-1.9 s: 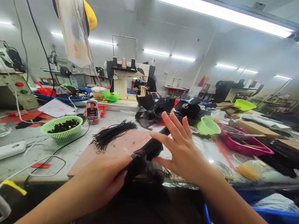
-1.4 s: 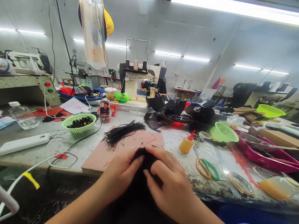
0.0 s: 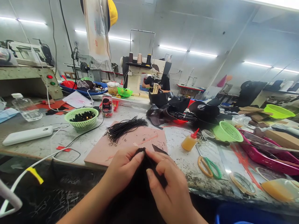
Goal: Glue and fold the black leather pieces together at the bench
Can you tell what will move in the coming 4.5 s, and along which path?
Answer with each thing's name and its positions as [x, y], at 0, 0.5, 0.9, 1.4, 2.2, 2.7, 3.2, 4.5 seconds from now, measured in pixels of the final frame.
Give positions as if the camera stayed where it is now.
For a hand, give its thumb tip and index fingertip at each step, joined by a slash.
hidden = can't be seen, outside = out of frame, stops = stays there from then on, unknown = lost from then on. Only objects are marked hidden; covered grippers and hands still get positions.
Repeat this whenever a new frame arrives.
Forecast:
black leather shoe upper: [140, 185] [140, 186] [142, 185] [141, 187] [141, 189] [138, 192] [139, 193] [134, 183]
left hand: [144, 152]/[147, 162] [142, 154]/[144, 164] [143, 154]/[144, 167] [143, 159]/[144, 169] [141, 160]/[143, 170] [142, 163]/[153, 162] [140, 162]/[146, 165] [141, 157]/[145, 155]
right hand: [153, 170]/[156, 182] [153, 171]/[156, 181] [155, 170]/[156, 181] [154, 174]/[153, 184] [151, 176]/[148, 182] [149, 173]/[148, 183] [152, 171]/[152, 181] [156, 191]/[135, 192]

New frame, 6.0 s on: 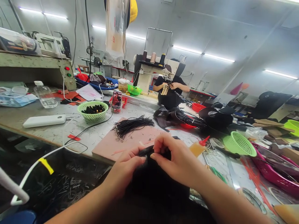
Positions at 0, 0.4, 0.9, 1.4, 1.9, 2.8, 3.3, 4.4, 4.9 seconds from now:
black leather shoe upper: [152, 184] [152, 183] [153, 184] [156, 183] [157, 187] [158, 182] [160, 182] [160, 180] [161, 180]
left hand: [150, 159]/[152, 153] [152, 159]/[153, 156] [150, 156]/[151, 159] [149, 158]/[150, 156] [154, 160]/[154, 159] [157, 163]/[151, 165] [160, 165]/[157, 167] [161, 164]/[158, 166] [154, 156]/[160, 159]
right hand: [157, 155]/[158, 153] [157, 155]/[158, 153] [158, 158]/[166, 155] [164, 153]/[166, 157] [167, 157]/[165, 156] [171, 156]/[166, 148] [170, 157]/[171, 158] [170, 153]/[170, 158] [167, 155]/[166, 156]

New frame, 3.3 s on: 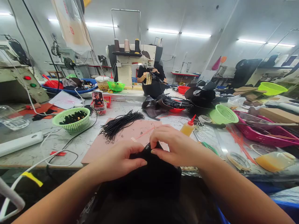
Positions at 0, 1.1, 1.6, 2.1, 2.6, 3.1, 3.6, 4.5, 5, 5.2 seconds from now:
black leather shoe upper: [149, 179] [148, 177] [149, 176] [148, 179] [148, 177] [148, 178] [149, 182] [150, 186] stops
left hand: [146, 161]/[144, 164] [147, 160]/[147, 162] [139, 154]/[147, 154] [153, 155]/[150, 159] [147, 152]/[145, 158] [146, 154]/[140, 164] [152, 159]/[139, 165] [148, 162]/[143, 170] [146, 162]/[143, 169] [146, 161]/[140, 171]
right hand: [155, 150]/[155, 152] [153, 148]/[157, 150] [149, 150]/[152, 149] [154, 151]/[156, 150] [151, 149]/[152, 148] [152, 152]/[152, 154] [152, 153]/[156, 158] [152, 162]/[154, 161] [153, 157]/[152, 157] [152, 159]/[154, 159]

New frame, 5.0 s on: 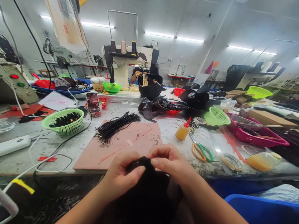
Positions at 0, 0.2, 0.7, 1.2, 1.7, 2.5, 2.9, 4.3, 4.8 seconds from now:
black leather shoe upper: [147, 192] [147, 193] [149, 198] [150, 198] [143, 192] [145, 112] [149, 92] stops
black leather shoe upper: [195, 98] [195, 98] [195, 98] [195, 98] [195, 98] [195, 98] [187, 88] [156, 116] [138, 159]
left hand: [143, 168]/[140, 175] [143, 167]/[136, 178] [146, 172]/[140, 182] [148, 172]/[144, 182] [142, 168]/[139, 181] unknown
right hand: [150, 162]/[149, 162] [149, 165]/[151, 164] [148, 163]/[158, 168] [154, 171]/[155, 170] [148, 173]/[150, 178] [156, 90]/[165, 97] [182, 73]/[184, 74] [182, 74]/[180, 62] [152, 113]/[142, 110]

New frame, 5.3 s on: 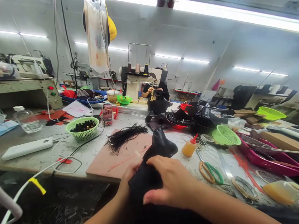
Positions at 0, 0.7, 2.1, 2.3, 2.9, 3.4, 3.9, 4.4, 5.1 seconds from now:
black leather shoe upper: [149, 177] [161, 198] [155, 196] [156, 196] [155, 196] [153, 192] [153, 192] [153, 190] [153, 198]
left hand: [140, 162]/[142, 166] [163, 188]/[164, 173] [153, 174]/[159, 168] [152, 174]/[159, 166] [152, 173]/[157, 168] [148, 171]/[153, 166] [150, 170]/[153, 169] [147, 164]/[146, 164] [143, 165]/[141, 171]
right hand: [138, 209]/[145, 170] [164, 186]/[159, 188] [159, 172]/[158, 178] [159, 171]/[158, 177] [159, 177]/[161, 172] [158, 170]/[161, 174] [157, 168]/[159, 173] [172, 166]/[163, 166] [160, 169]/[165, 174]

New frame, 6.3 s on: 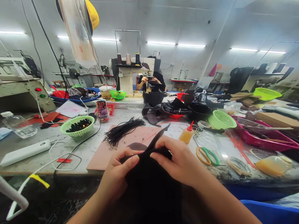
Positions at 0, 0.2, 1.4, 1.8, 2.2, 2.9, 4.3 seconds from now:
left hand: [140, 158]/[138, 160] [141, 155]/[138, 160] [148, 156]/[155, 157] [150, 156]/[149, 159] [147, 160]/[151, 152] [151, 156]/[157, 145] [148, 164]/[147, 171]
right hand: [154, 152]/[158, 154] [154, 151]/[159, 153] [154, 150]/[156, 151] [157, 149]/[160, 149] [158, 148]/[162, 152] [156, 149]/[158, 154] [167, 154]/[164, 161]

